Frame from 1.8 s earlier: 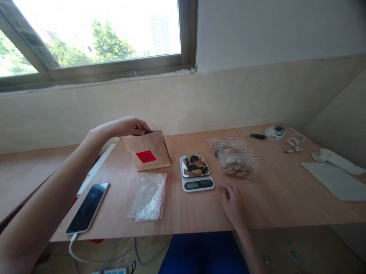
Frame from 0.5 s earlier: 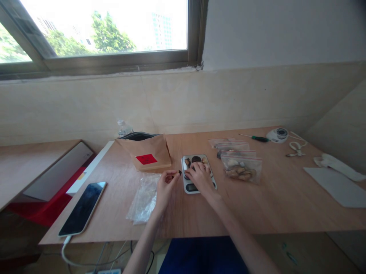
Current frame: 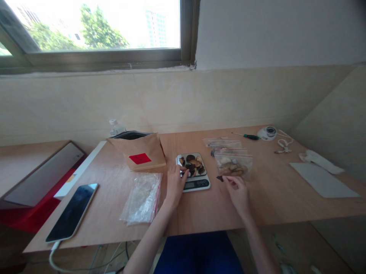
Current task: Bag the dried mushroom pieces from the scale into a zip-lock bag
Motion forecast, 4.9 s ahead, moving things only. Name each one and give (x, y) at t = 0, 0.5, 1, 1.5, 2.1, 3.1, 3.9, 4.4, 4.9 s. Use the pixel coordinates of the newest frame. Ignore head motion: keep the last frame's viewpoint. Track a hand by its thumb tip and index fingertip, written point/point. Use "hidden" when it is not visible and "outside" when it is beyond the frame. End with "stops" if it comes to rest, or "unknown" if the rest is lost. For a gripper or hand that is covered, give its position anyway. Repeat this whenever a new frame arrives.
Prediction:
clear zip-lock bag with red seal: (143, 198) (143, 198) (144, 192) (147, 188) (147, 192) (145, 194) (146, 195) (141, 197) (145, 196)
small dark mushroom fragment: (220, 178) (226, 181) (233, 183) (239, 186) hidden hidden hidden hidden hidden
small tan mushroom piece: hidden (184, 172) (184, 172) (184, 172) (184, 172) (184, 172) (184, 172) (168, 175) (175, 175)
left hand: (188, 170)/(186, 171) (163, 180)/(167, 179) (158, 197)/(152, 194) (157, 197)/(158, 200) (142, 203)/(142, 197) (139, 208)/(139, 203) (139, 209)/(139, 203) (134, 212)/(134, 207) (137, 210)/(137, 204)
right hand: (225, 177)/(224, 178) (218, 186)/(215, 181) (222, 194)/(218, 190) (206, 196)/(201, 192) (238, 192)/(236, 186) (189, 166)/(187, 166) (182, 170)/(180, 169) (172, 177)/(167, 178) (178, 172)/(175, 173)

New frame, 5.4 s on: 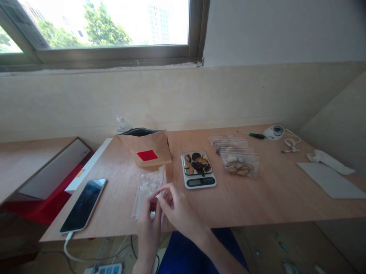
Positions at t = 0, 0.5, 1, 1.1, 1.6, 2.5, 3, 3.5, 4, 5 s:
clear zip-lock bag with red seal: (160, 186) (161, 187) (169, 186) (167, 184) (177, 172) (177, 173) (178, 169) (180, 176) (183, 179) (184, 180)
long dark mushroom piece: (198, 167) (198, 167) (198, 167) (198, 167) (198, 167) (199, 167) (187, 172) (182, 181) (185, 184) (185, 185)
left hand: (162, 202)/(160, 192) (170, 204)/(165, 192) (156, 199)/(159, 193) (157, 194)/(160, 187) (177, 175)/(180, 171) (175, 173)/(175, 166) (180, 175)/(182, 169) (176, 174)/(181, 169) (177, 172)/(181, 167) (175, 173)/(175, 167)
right hand: (162, 197)/(160, 192) (170, 196)/(169, 193) (183, 192)/(185, 192) (192, 185)/(189, 184) (200, 171)/(206, 161) (206, 167)/(206, 166) (187, 174)/(182, 171) (190, 172)/(190, 163) (196, 170)/(193, 166) (207, 163)/(211, 161)

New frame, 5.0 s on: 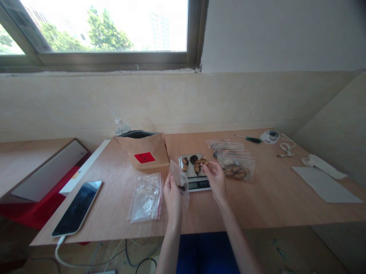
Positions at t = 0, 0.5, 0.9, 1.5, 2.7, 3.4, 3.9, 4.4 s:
orange-brown mushroom slice: (202, 162) (179, 185) (179, 186) (180, 186) hidden hidden hidden hidden
large brown mushroom piece: (197, 168) (197, 168) (200, 168) (201, 162) (178, 184) stops
curled tan and brown mushroom piece: (185, 161) (185, 161) (185, 161) (185, 161) (185, 161) (184, 161) (189, 162) (173, 177)
left hand: (171, 176)/(172, 170) (171, 175)/(174, 169) (172, 175)/(174, 169) (173, 175)/(175, 169) (183, 179)/(181, 182) (169, 178)/(174, 180) stops
right hand: (203, 166)/(208, 164) (195, 168)/(192, 160) (197, 170)/(197, 162) (198, 165)/(197, 157) (189, 174)/(183, 175) (183, 169)/(179, 162) (187, 163)/(183, 162) (192, 162)/(189, 156)

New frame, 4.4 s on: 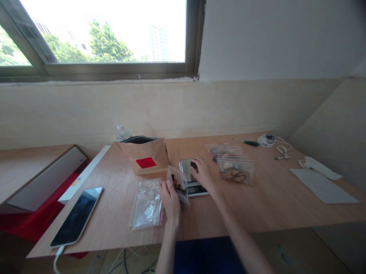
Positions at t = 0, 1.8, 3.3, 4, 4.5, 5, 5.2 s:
clear zip-lock bag with red seal: (178, 188) (188, 191) (199, 192) (200, 193) stops
round dark mushroom piece: (194, 165) (183, 183) hidden hidden hidden hidden hidden
right hand: (193, 166)/(190, 161) (192, 203)/(189, 181) (217, 180)/(213, 180) (217, 180)/(214, 181) (218, 180)/(215, 181) (214, 181)/(212, 181) (214, 182)/(212, 181)

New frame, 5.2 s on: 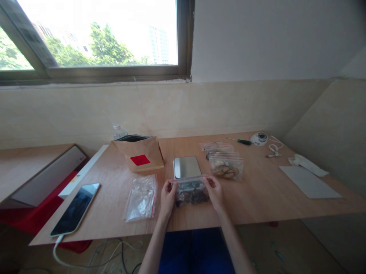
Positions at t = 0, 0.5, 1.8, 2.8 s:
left hand: (176, 183)/(176, 185) (179, 183)/(180, 183) (183, 185)/(183, 185) (185, 187)/(186, 188)
right hand: (204, 178)/(203, 178) (203, 179)/(201, 178) (200, 181)/(199, 180) (196, 186)/(195, 187)

